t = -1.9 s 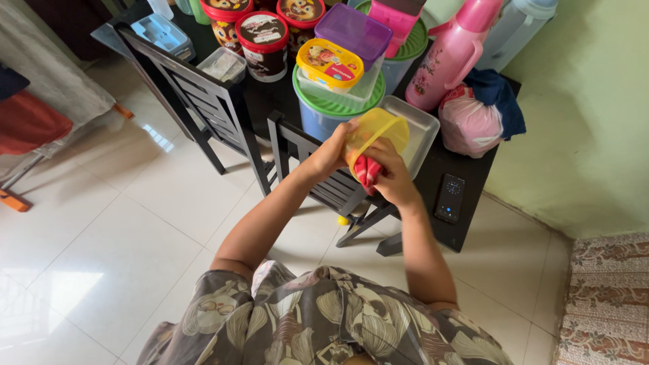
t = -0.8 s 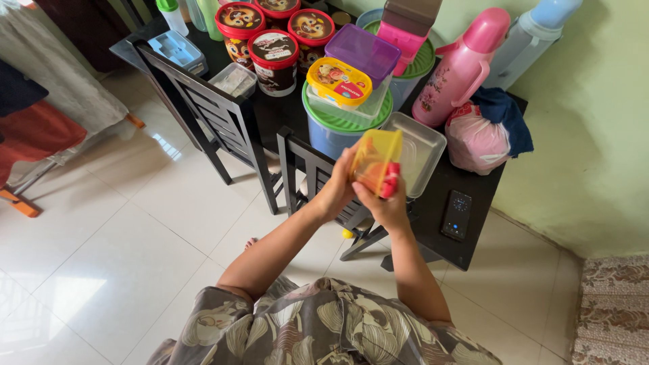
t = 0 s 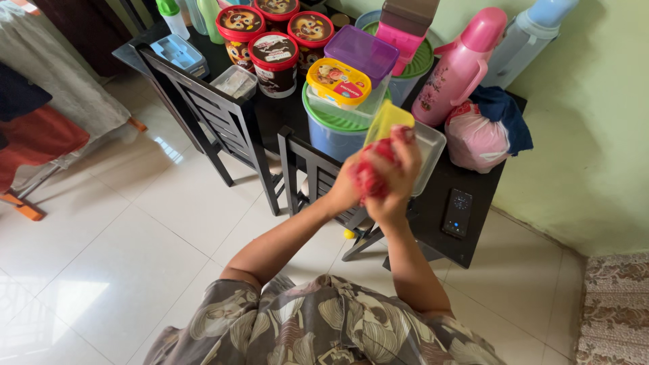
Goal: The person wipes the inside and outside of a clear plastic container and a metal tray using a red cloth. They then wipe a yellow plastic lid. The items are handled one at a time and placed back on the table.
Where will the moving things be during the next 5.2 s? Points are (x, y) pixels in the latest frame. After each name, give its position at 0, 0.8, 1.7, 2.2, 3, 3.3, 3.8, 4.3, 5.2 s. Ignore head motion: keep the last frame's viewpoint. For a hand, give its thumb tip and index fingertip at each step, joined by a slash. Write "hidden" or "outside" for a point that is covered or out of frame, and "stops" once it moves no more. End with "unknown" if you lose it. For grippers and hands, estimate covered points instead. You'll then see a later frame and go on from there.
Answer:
translucent yellow plastic container: (386, 127) (364, 156) (366, 154) (368, 148) (377, 154) (369, 138) (378, 147) (379, 161) (374, 175)
red checked cloth: (375, 169) (395, 165) (389, 169) (404, 178) (404, 172) (369, 185) (381, 182) (405, 181) (392, 182)
left hand: (385, 178)/(385, 156) (377, 182)/(367, 184) (381, 183)/(375, 180) (335, 153)/(349, 149) (358, 149)/(371, 158) (349, 147)/(361, 158) (356, 150)/(373, 169) (348, 152)/(365, 173) (362, 171)/(364, 190)
right hand: (385, 174)/(392, 156) (397, 165)/(400, 153) (393, 165)/(404, 151) (417, 163)/(410, 149) (403, 164)/(417, 146) (372, 185)/(384, 167) (385, 183)/(393, 169) (403, 177)/(416, 161) (394, 174)/(394, 161)

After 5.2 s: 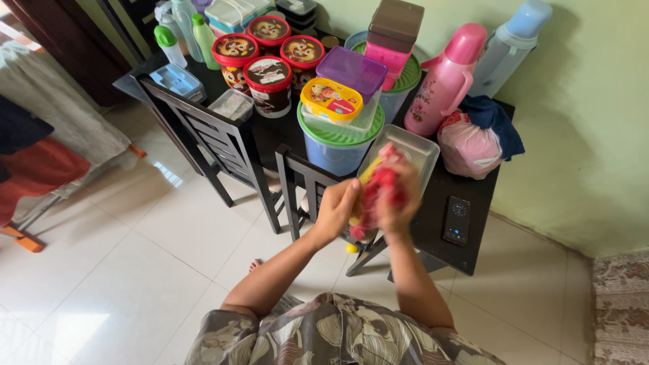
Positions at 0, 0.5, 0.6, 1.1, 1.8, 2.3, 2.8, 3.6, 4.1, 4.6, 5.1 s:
translucent yellow plastic container: (366, 182) (361, 192) (370, 183) (357, 179) (358, 149) (374, 152) (363, 176) (373, 184) (368, 181) (362, 195) (352, 189)
red checked cloth: (383, 188) (388, 182) (397, 186) (399, 165) (374, 177) (372, 183) (382, 183) (404, 177) (408, 179) (404, 165) (382, 200)
left hand: (354, 179)/(358, 197) (358, 201)/(357, 206) (355, 201)/(356, 206) (378, 207)/(385, 191) (341, 171)/(374, 163) (360, 168)/(369, 179) (366, 185)/(371, 186) (362, 176)/(366, 186) (344, 165)/(356, 179) (344, 161)/(356, 172) (331, 130)/(343, 144)
right hand: (385, 180)/(384, 167) (394, 166)/(387, 161) (399, 161)/(384, 157) (395, 171)/(403, 148) (363, 181)/(374, 169) (375, 187)/(382, 166) (384, 182)/(388, 172) (413, 166)/(414, 151) (393, 183)/(401, 164) (420, 167)/(409, 153) (367, 205)/(370, 198)

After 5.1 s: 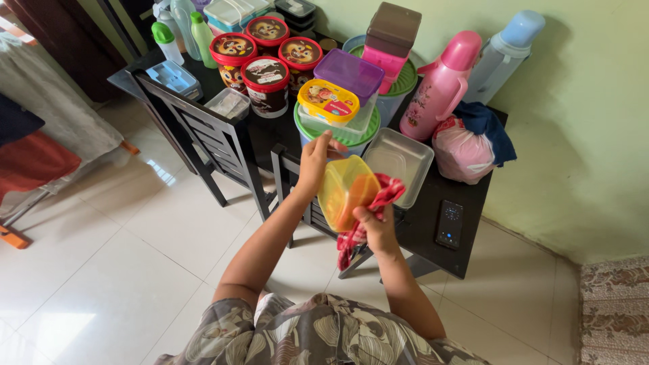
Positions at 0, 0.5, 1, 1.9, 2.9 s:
translucent yellow plastic container: (348, 192) (368, 199) (354, 182) (352, 192) (358, 198)
red checked cloth: (377, 203) (385, 207) (371, 202) (363, 202) (371, 207)
left hand: (328, 132)/(340, 146) (369, 192)/(367, 162) (343, 168)/(351, 151) (342, 171)/(361, 166) (351, 183)/(362, 161)
right hand: (362, 207)/(365, 200) (394, 188)/(378, 184) (362, 205)/(363, 183) (358, 221)/(351, 193) (368, 207)/(369, 190)

